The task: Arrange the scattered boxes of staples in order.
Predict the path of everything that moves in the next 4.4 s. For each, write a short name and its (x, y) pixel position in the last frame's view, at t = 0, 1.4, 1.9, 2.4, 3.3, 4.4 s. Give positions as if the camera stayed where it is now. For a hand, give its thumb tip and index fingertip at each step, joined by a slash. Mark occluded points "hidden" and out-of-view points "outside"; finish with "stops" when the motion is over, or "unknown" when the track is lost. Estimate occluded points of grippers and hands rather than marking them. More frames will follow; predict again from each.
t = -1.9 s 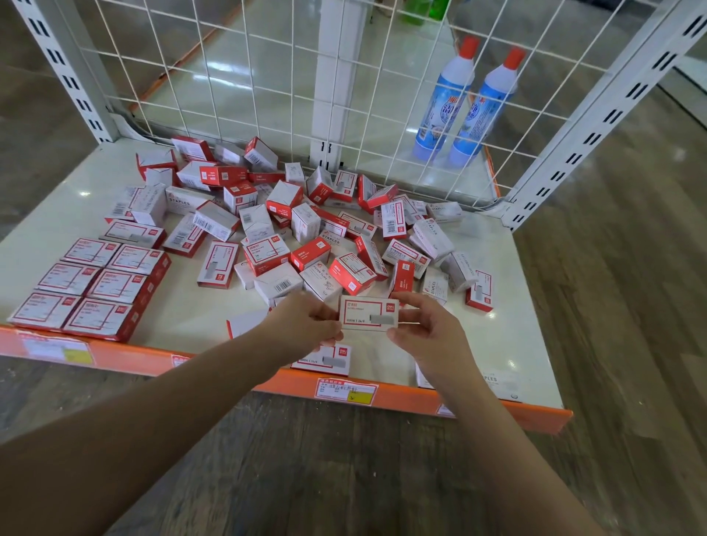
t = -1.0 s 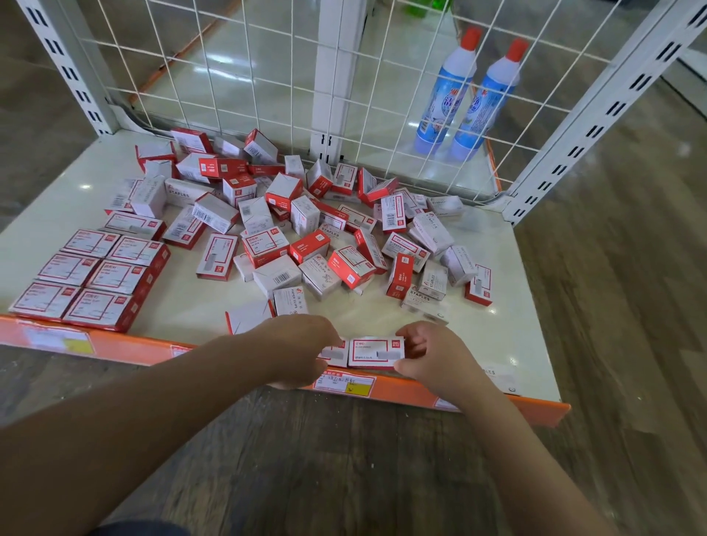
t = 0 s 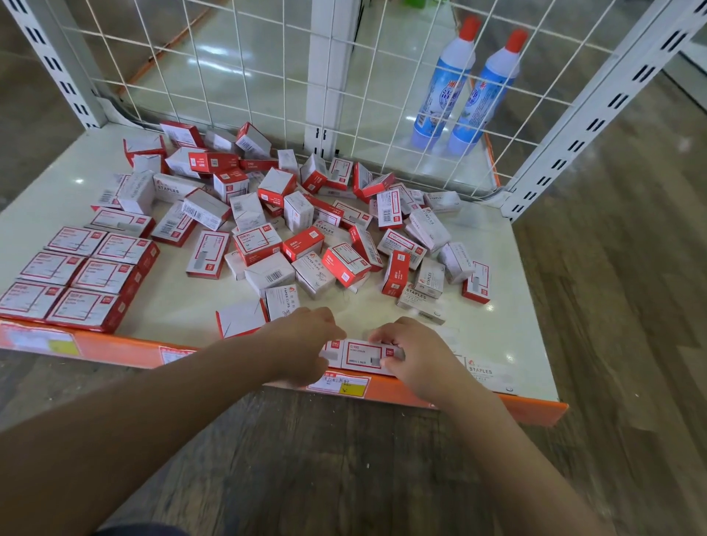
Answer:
small red and white box: (395, 273) (399, 269) (358, 288) (357, 319) (348, 287) (246, 266)
left hand: (340, 358)/(357, 326) (317, 296)/(327, 293) (336, 282)/(340, 279) (346, 294)/(345, 306) (323, 290)/(330, 263) (130, 282)/(130, 256)
right hand: (374, 351)/(362, 330) (408, 274)/(410, 277) (385, 287)/(374, 288) (367, 280)/(363, 289) (354, 304)/(361, 261) (248, 277)/(268, 264)

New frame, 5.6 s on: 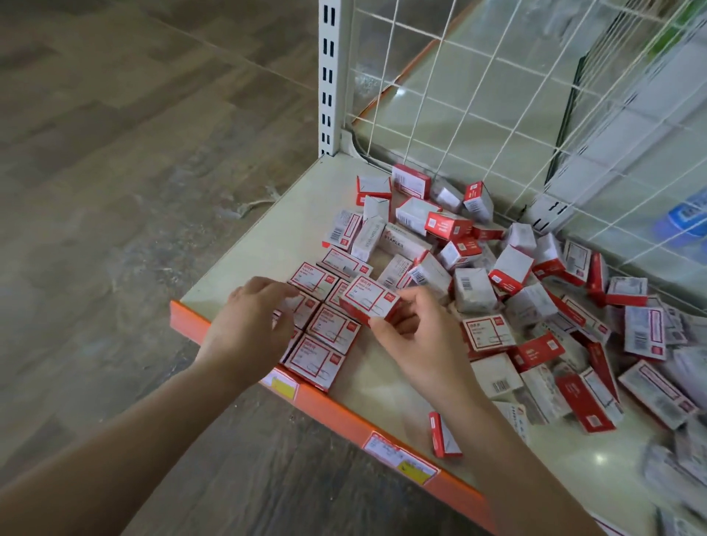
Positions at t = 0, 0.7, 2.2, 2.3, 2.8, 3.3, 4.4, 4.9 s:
small red and white box: (369, 301) (279, 329) (278, 331) (280, 332) hidden hidden (265, 324) (265, 324)
small white paper clip box: (368, 238) (368, 238) (368, 238) (368, 238) (368, 238) (368, 238) (391, 270) (392, 308)
left hand: (289, 301)/(299, 281) (229, 282)/(248, 265) (259, 322)/(305, 289) (259, 327)/(305, 287) (331, 300)/(341, 265) (346, 279)/(354, 255) (359, 288)/(359, 256) (380, 311)/(378, 303)
right hand: (369, 316)/(385, 298) (272, 344)/(291, 315) (326, 369)/(337, 331) (325, 367)/(336, 327) (381, 312)/(378, 293) (382, 249)/(375, 226) (402, 262)/(404, 237) (410, 290)/(404, 276)

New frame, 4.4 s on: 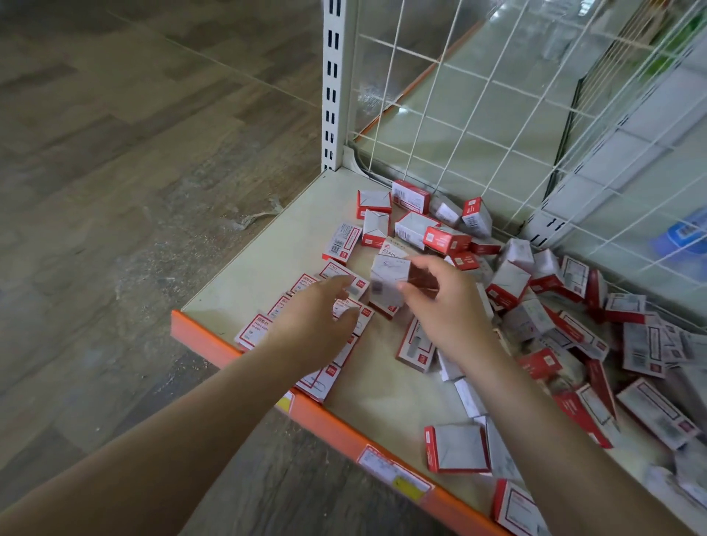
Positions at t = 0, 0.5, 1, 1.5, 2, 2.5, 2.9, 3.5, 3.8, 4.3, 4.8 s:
small white paper clip box: (388, 283) (389, 321) (389, 342) (379, 329) (391, 353) (407, 325) (403, 339) (408, 357) (395, 413) (391, 430) (402, 436)
left hand: (355, 300)/(356, 269) (376, 324)/(375, 315) (367, 315)/(370, 342) (366, 326)/(364, 332) (384, 338)/(388, 321) (379, 333)/(387, 325) (378, 344)/(382, 316) (383, 354)/(385, 318) (370, 369)/(384, 338) (380, 405)/(401, 373) (397, 423)/(414, 388)
right hand: (398, 275)/(400, 251) (405, 303)/(399, 288) (389, 344)/(385, 320) (418, 342)/(410, 316) (403, 336)/(398, 321) (424, 331)/(431, 307) (410, 357)/(420, 312) (418, 372)/(423, 341) (402, 410)/(410, 387) (413, 443)/(411, 389) (457, 453)/(452, 395)

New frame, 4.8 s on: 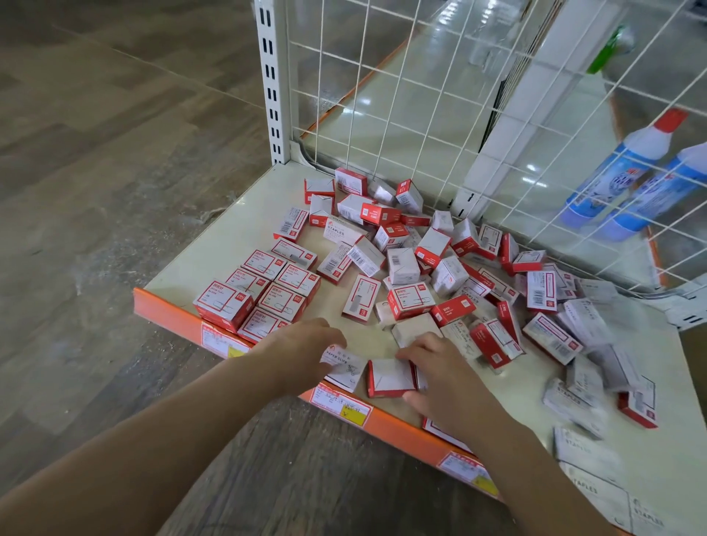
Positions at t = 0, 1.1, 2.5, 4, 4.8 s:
small red and white box: (391, 377) (402, 356) (379, 340) (395, 323) (381, 329)
left hand: (339, 361)/(355, 334) (363, 329)/(361, 322) (365, 331)/(366, 333) (363, 322)/(372, 311) (354, 322)/(363, 314)
right hand: (390, 380)/(386, 336) (401, 358)/(405, 331) (402, 348)/(399, 316) (401, 333)/(416, 310) (376, 345)/(397, 312)

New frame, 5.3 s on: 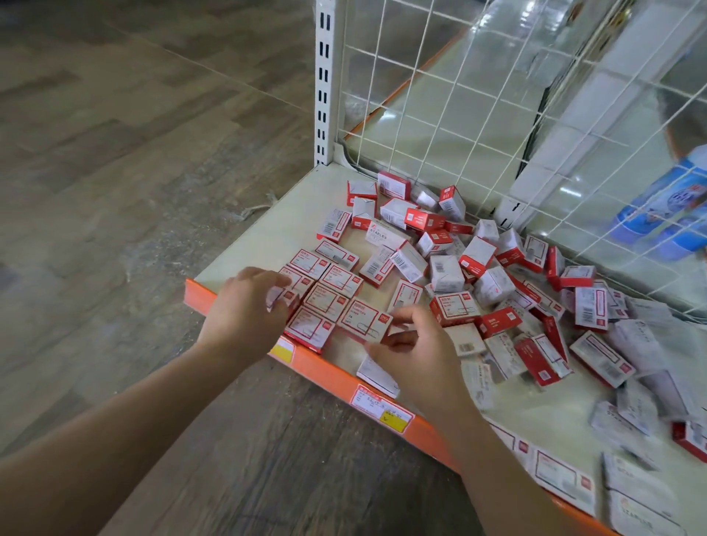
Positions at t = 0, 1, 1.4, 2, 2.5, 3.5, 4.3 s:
small red and white box: (365, 320) (305, 321) (308, 321) (309, 320) (321, 323) stops
left hand: (279, 295)/(289, 278) (283, 294)/(289, 279) (289, 300)/(287, 282) (291, 303)/(285, 287) (335, 296)/(345, 272) (355, 294)/(357, 288) (344, 292)/(351, 283)
right hand: (360, 340)/(383, 317) (301, 329)/(322, 310) (307, 327)/(325, 305) (307, 326)/(327, 304) (389, 313)/(396, 300) (371, 290)/(417, 279) (383, 314)/(405, 306)

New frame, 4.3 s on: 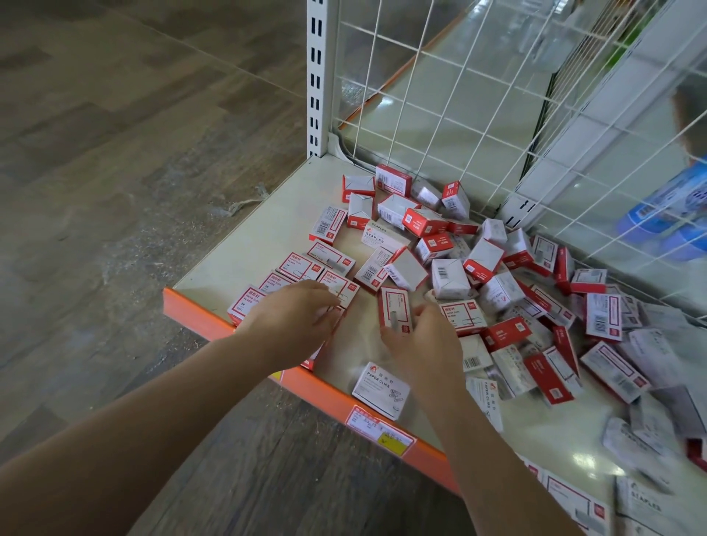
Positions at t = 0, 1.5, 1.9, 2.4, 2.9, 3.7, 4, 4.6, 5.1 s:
flat red and white staple box: (394, 311) (452, 370) (555, 431) (568, 453) (531, 439) stops
small red and white box: (552, 375) (552, 375) (552, 375) (552, 375) (552, 375) (552, 375) (552, 375) (550, 383) (528, 383)
left hand: (338, 304)/(346, 291) (418, 334)/(419, 334) (471, 404)/(479, 379) (463, 438)/(513, 414) (471, 427)/(502, 388) (467, 446)/(506, 420) (472, 426)/(502, 390) (491, 401)/(495, 382) (510, 385)/(509, 373)
right hand: (381, 325)/(404, 314) (462, 380)/(465, 337) (556, 450)/(557, 407) (562, 466)/(573, 432) (538, 447)/(534, 409) (566, 427)/(561, 400) (570, 389)/(578, 381) (557, 395)/(575, 377) (535, 402)/(549, 354)

